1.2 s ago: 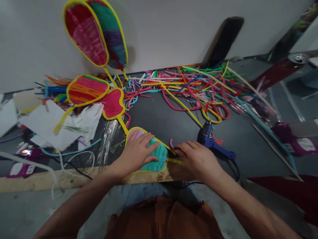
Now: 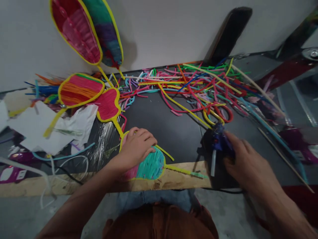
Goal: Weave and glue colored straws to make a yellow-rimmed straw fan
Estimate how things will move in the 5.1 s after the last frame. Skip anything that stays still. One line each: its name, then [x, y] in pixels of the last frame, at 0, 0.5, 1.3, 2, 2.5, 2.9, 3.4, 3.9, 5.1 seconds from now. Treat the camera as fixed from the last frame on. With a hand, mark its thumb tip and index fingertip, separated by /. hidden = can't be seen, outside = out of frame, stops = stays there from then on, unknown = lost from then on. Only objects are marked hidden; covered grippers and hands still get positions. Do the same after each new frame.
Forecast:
blue hot glue gun: [220, 139] [194, 148] [180, 148] [180, 148] [180, 149] [180, 149] [223, 147] [227, 137] [227, 137]
left hand: [155, 147]/[155, 146] [155, 147]/[155, 141] [156, 148]/[155, 141] [155, 148]/[154, 142] [156, 148]/[154, 142] [155, 148]/[154, 142] [155, 148]/[154, 139] [155, 148]/[153, 139] [153, 147]/[155, 145]
right hand: [228, 153]/[225, 132] [194, 156]/[196, 169] [180, 155]/[177, 159] [179, 155]/[179, 162] [180, 157]/[177, 160] [180, 156]/[174, 150] [217, 156]/[213, 138] [195, 154]/[187, 147] [190, 159]/[181, 164]

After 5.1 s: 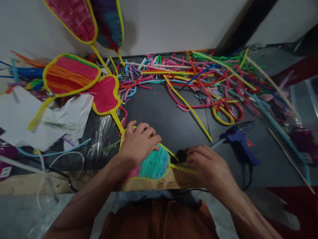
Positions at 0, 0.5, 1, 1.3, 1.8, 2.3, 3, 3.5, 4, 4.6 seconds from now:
left hand: [156, 145]/[158, 143] [156, 145]/[157, 143] [157, 145]/[157, 142] [157, 146]/[157, 142] [157, 145]/[157, 143] [149, 145]/[150, 137] [148, 143]/[150, 137] [147, 143]/[155, 141] [146, 143]/[154, 141] [155, 159]/[159, 154]
right hand: [198, 159]/[187, 164] [179, 161]/[177, 162] [176, 159]/[175, 158] [175, 158]/[172, 157] [174, 158]/[169, 153] [175, 158]/[169, 153] [175, 157]/[169, 154] [173, 158]/[166, 148] [172, 159]/[163, 148] [170, 160]/[163, 149]

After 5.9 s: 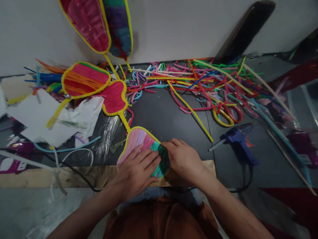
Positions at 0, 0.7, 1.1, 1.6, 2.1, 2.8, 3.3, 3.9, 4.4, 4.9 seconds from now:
left hand: [159, 177]/[162, 159] [159, 176]/[160, 160] [158, 178]/[158, 163] [158, 180]/[159, 162] [159, 180]/[160, 161] [152, 157]/[154, 147] [150, 155]/[153, 148] [149, 148]/[151, 134] [150, 150]/[150, 137] [139, 136]/[138, 121]
right hand: [169, 150]/[162, 147] [168, 147]/[158, 143] [162, 139]/[153, 132] [160, 141]/[151, 130] [158, 142]/[147, 131] [181, 146]/[173, 136] [163, 146]/[152, 131] [162, 147]/[154, 132] [162, 148]/[153, 133] [180, 146]/[175, 136]

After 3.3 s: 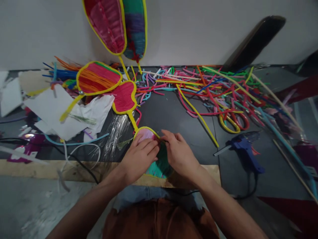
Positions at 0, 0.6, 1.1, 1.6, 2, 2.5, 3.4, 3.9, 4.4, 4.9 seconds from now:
pink and teal fan with yellow rim: [148, 153] [149, 154] [149, 154] [150, 155] [154, 157] [156, 158] [158, 156] [169, 126] [163, 122] [162, 124]
left hand: [156, 154]/[159, 148] [156, 147]/[157, 134] [156, 149]/[156, 137] [147, 135]/[146, 120] [151, 135]/[153, 125] [156, 135]/[156, 131] [155, 134]/[154, 128] [128, 115]/[120, 101] [172, 147]/[171, 135] [167, 148]/[166, 135]
right hand: [169, 146]/[160, 131] [169, 148]/[161, 132] [169, 149]/[161, 133] [187, 148]/[182, 137] [179, 149]/[173, 143] [179, 153]/[173, 154] [178, 153]/[175, 137] [194, 137]/[191, 128] [184, 136]/[183, 129] [186, 139]/[179, 131]

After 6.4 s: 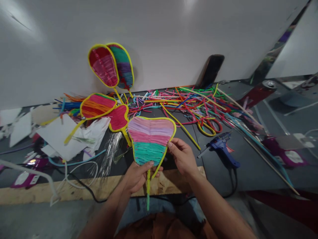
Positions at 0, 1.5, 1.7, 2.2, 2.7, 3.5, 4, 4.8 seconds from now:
pink and teal fan with yellow rim: [151, 141] [149, 137] [148, 137] [149, 141] [151, 170] [150, 167] stops
left hand: [155, 162]/[155, 159] [158, 158]/[157, 148] [158, 157]/[156, 148] [160, 169]/[163, 163] [150, 143]/[154, 137] [155, 147]/[157, 146] [153, 158]/[159, 156] [154, 167]/[162, 160]
right hand: [168, 143]/[167, 142] [162, 154]/[165, 159] [162, 154]/[164, 158] [163, 153]/[164, 157] [171, 171]/[177, 172] [173, 162]/[166, 158] [173, 163]/[167, 159] [165, 157]/[160, 153]

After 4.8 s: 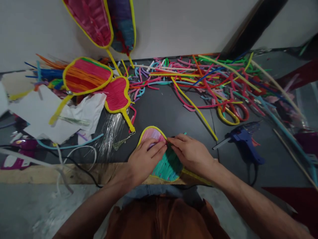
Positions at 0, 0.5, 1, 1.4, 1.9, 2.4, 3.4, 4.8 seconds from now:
blue hot glue gun: [242, 136] [243, 136] [278, 139] [193, 155] [188, 152] [191, 155] [207, 122] [207, 122]
right hand: [173, 146]/[166, 140] [233, 140]/[245, 126] [263, 145]/[260, 139] [194, 163]/[188, 146] [186, 159]/[183, 144] [191, 162]/[186, 146] [188, 144]/[186, 123] [172, 147]/[168, 126]

